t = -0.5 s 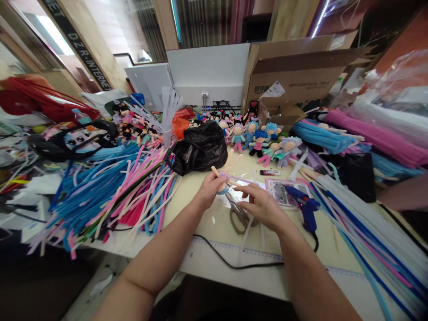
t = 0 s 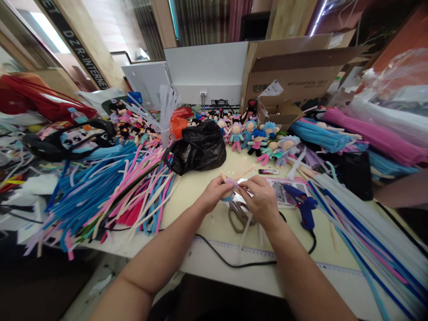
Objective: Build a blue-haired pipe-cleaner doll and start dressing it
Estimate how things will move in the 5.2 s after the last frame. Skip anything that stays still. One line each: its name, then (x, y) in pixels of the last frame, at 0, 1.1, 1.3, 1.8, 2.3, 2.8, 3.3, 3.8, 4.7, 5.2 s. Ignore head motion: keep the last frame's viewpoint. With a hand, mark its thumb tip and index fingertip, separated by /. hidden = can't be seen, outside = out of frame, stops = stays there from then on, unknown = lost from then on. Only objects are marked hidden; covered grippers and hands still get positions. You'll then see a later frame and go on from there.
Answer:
blue-haired pipe-cleaner doll: (228, 188) (223, 182) (223, 183) (217, 177) (218, 180) (219, 183) (224, 184) stops
lavender pipe cleaner: (237, 186) (238, 183) (239, 182) (238, 181) (244, 181) (242, 181) (243, 183) (229, 179) stops
blue hot glue gun: (303, 202) (303, 202) (303, 202) (303, 202) (303, 202) (299, 197) (310, 189) (252, 185) stops
left hand: (236, 185)/(236, 184) (233, 179)/(230, 181) (230, 177)/(227, 179) (225, 174)/(220, 174) (226, 173)/(222, 175) (224, 173)/(221, 174) (228, 181)/(229, 178) stops
right hand: (240, 186)/(238, 188) (240, 187)/(241, 191) (248, 181)/(249, 187) (241, 192)/(245, 196) (289, 229)/(299, 244) (292, 200)/(298, 197) (294, 190)/(295, 192) (246, 188)/(252, 194) stops

